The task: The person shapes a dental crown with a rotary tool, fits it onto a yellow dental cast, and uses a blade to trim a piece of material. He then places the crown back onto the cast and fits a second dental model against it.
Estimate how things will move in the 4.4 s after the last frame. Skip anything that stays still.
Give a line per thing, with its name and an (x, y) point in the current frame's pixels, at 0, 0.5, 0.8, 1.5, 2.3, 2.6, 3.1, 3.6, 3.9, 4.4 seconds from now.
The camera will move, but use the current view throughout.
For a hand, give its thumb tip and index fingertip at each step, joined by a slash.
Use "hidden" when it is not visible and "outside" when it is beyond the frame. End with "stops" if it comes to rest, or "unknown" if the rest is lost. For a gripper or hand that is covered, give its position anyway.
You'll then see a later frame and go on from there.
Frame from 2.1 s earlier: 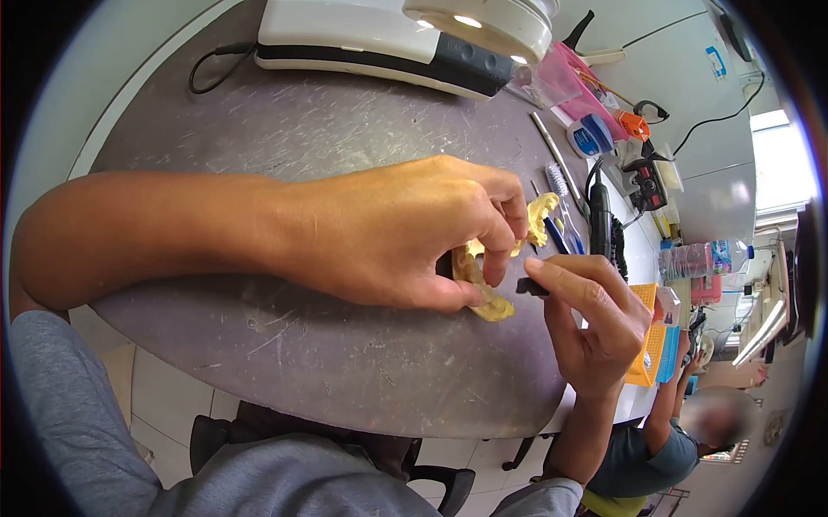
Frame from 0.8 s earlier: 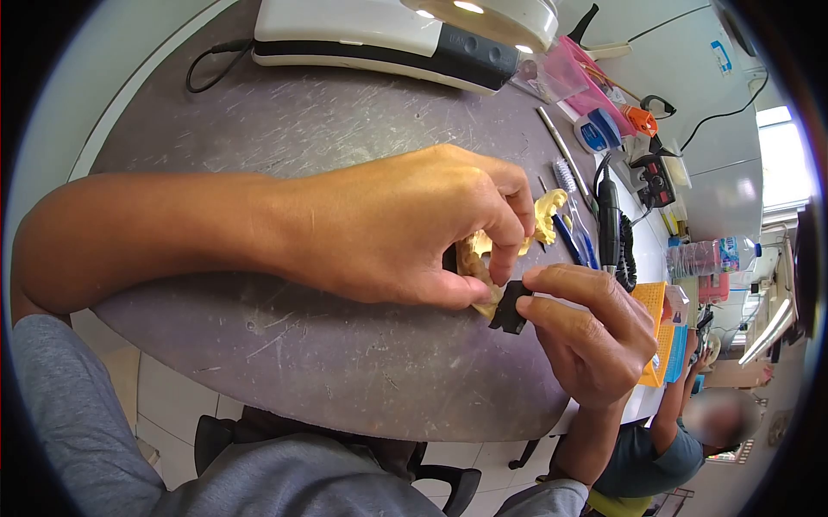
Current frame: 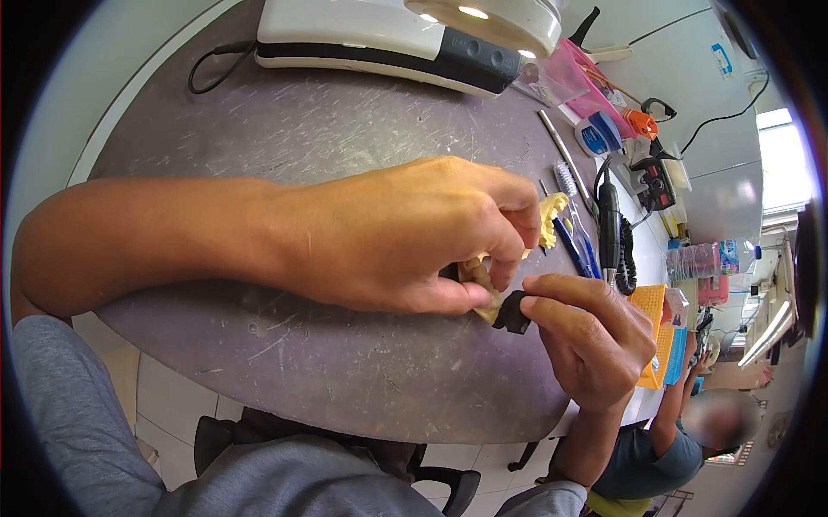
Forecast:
black articulating paper piece: (512, 313) (515, 311) (512, 310) (504, 311) (505, 308) (505, 309) (525, 300) (549, 297) (533, 295) (523, 310)
right hand: (528, 319)/(535, 301) (533, 321)/(535, 303) (529, 323)/(531, 299) (523, 323)/(522, 303) (518, 312)/(519, 291) (520, 309)/(521, 291) (540, 299)/(541, 286) (561, 285)/(568, 273) (558, 284)/(557, 272) (548, 297)/(542, 284)

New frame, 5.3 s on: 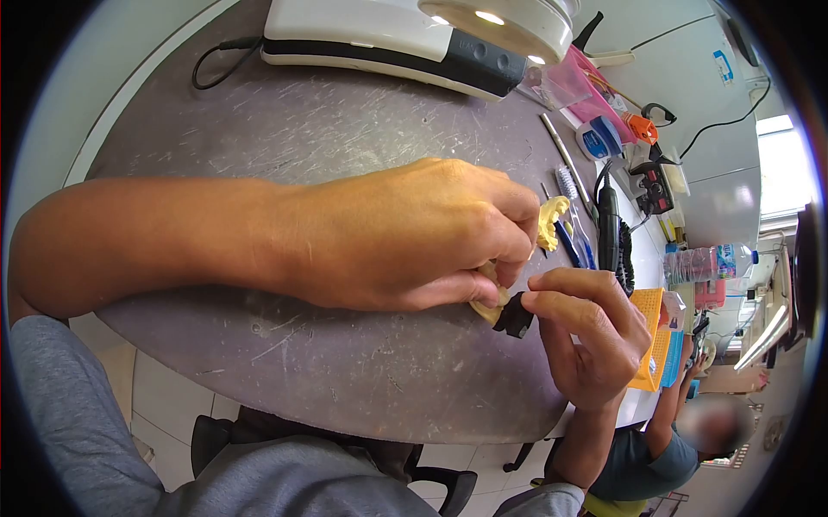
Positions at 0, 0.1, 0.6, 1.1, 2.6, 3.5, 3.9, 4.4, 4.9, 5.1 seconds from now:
black articulating paper piece: (515, 315) (514, 317) (508, 310) (508, 310) (507, 311) (538, 268) stops
black and silver rotary handpiece: (608, 231) (608, 231) (608, 231) (608, 231) (608, 231) (608, 231) (612, 240) (663, 224) (656, 357) (630, 385)
small ivory dental crown: hidden hidden hidden hidden (496, 299) (496, 299) (502, 303) (516, 300) (556, 296) (537, 318)
left hand: (479, 296)/(493, 279) (477, 296)/(493, 279) (477, 299)/(488, 283) (473, 305)/(483, 283) (479, 306)/(480, 289) (477, 306)/(486, 289) (476, 310)/(498, 295) (499, 306)/(516, 296) (564, 307)/(556, 298) (533, 329)/(542, 319)
right hand: (533, 308)/(532, 293) (531, 310)/(529, 291) (528, 300)/(534, 266) (543, 295)/(559, 267) (525, 308)/(521, 293) (585, 265)/(587, 230) (598, 263)/(617, 285) (652, 226)/(635, 250) (622, 323)/(624, 272) (565, 346)/(616, 310)

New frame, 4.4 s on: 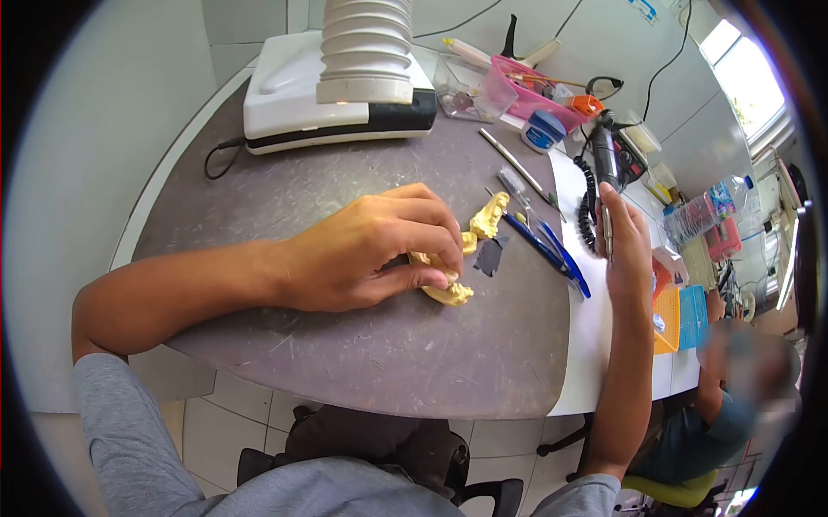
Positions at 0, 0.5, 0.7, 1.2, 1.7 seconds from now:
black and silver rotary handpiece: (607, 181) (587, 290) (561, 320) (535, 330) (531, 340)
small ivory dental crown: (450, 278) (458, 259) (463, 285) (459, 281) (459, 281)
left hand: (439, 286)/(448, 275) (457, 263)/(468, 264) (454, 292)/(473, 287) (452, 279)/(473, 273) (453, 278)/(473, 275)
right hand: (598, 187)/(593, 216) (542, 271)/(539, 230) (501, 306)/(531, 260) (477, 335)/(516, 282) (468, 337)/(511, 293)

